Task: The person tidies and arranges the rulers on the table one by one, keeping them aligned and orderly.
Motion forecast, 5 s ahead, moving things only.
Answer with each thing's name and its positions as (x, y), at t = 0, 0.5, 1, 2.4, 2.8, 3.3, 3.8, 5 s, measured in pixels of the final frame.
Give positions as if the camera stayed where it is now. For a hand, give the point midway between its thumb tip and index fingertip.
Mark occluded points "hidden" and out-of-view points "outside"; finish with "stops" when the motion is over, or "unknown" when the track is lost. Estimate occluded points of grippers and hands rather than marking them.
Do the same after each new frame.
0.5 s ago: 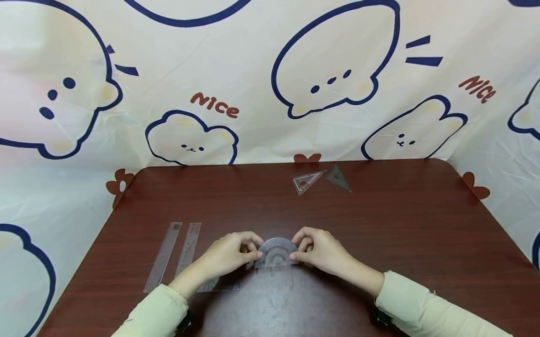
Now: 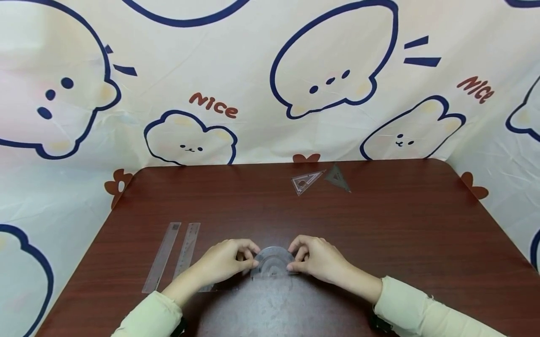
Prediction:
clear plastic protractor: (273, 262) (272, 269) (271, 272) stops
left hand: (255, 259) (254, 266) (252, 271) (250, 270) (252, 261) (257, 251) (259, 236) (275, 214)
right hand: (283, 261) (281, 268) (280, 272) (278, 273) (279, 270) (283, 255) (291, 238) (307, 205)

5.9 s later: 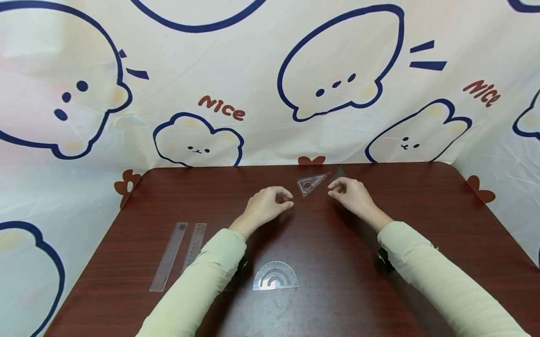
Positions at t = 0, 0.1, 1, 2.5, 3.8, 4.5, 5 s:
left hand: (288, 201) (288, 200) (293, 192) (297, 186) stops
right hand: (323, 191) (325, 189) (326, 180) (323, 172) (322, 173) (321, 173) (318, 176)

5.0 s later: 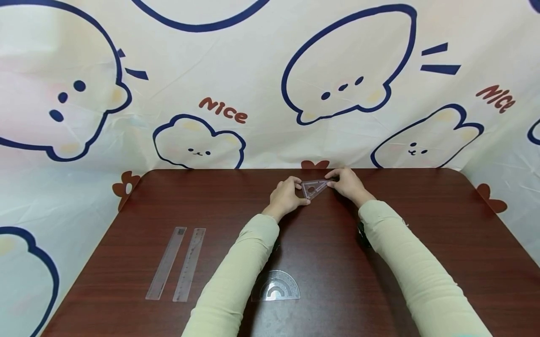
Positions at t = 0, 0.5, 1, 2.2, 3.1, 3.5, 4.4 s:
clear purple-tinted set square: (314, 188) (313, 187) (314, 185) (314, 186) (323, 197) (328, 204) (334, 224)
left hand: (300, 191) (299, 189) (301, 191) (299, 190) (308, 200) (311, 206) (318, 224)
right hand: (322, 181) (321, 180) (321, 179) (325, 181) (337, 196) (341, 205) (349, 225)

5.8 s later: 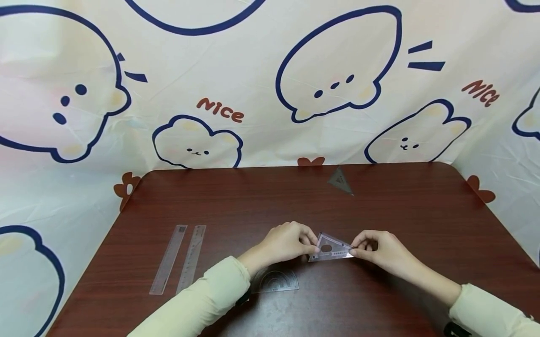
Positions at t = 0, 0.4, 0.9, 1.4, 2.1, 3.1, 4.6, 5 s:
clear purple-tinted set square: (330, 249) (330, 257) (329, 268) (327, 272) stops
left hand: (314, 249) (312, 258) (311, 269) (310, 275) (307, 274) (307, 273) (311, 243) (310, 233)
right hand: (346, 250) (346, 260) (345, 272) (343, 276) (341, 277) (343, 277) (338, 249) (335, 237)

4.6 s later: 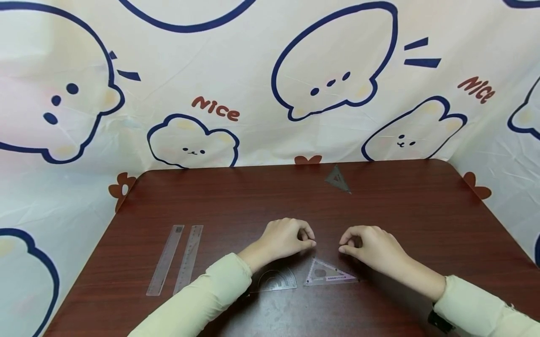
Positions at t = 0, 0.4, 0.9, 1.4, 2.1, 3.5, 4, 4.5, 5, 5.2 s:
left hand: (309, 242) (307, 232) (303, 221) (304, 213) (304, 204) (312, 194) (313, 190) (318, 187) (324, 188) (324, 188)
right hand: (336, 247) (333, 236) (333, 222) (336, 211) (339, 195) (337, 178) (336, 182) (335, 179) (332, 169) (331, 170)

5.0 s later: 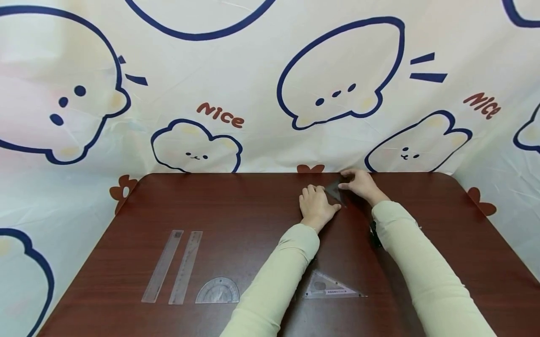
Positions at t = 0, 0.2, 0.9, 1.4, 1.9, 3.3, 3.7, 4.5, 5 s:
dark gray set square: (335, 190) (334, 190) (338, 191) (339, 191) (340, 192) (346, 185) (349, 187) (359, 201) (367, 211)
left hand: (326, 198) (326, 198) (331, 198) (331, 198) (331, 199) (333, 185) (336, 185) (348, 197) (355, 207)
right hand: (335, 179) (334, 180) (335, 181) (335, 179) (335, 179) (351, 175) (357, 182) (367, 197) (374, 207)

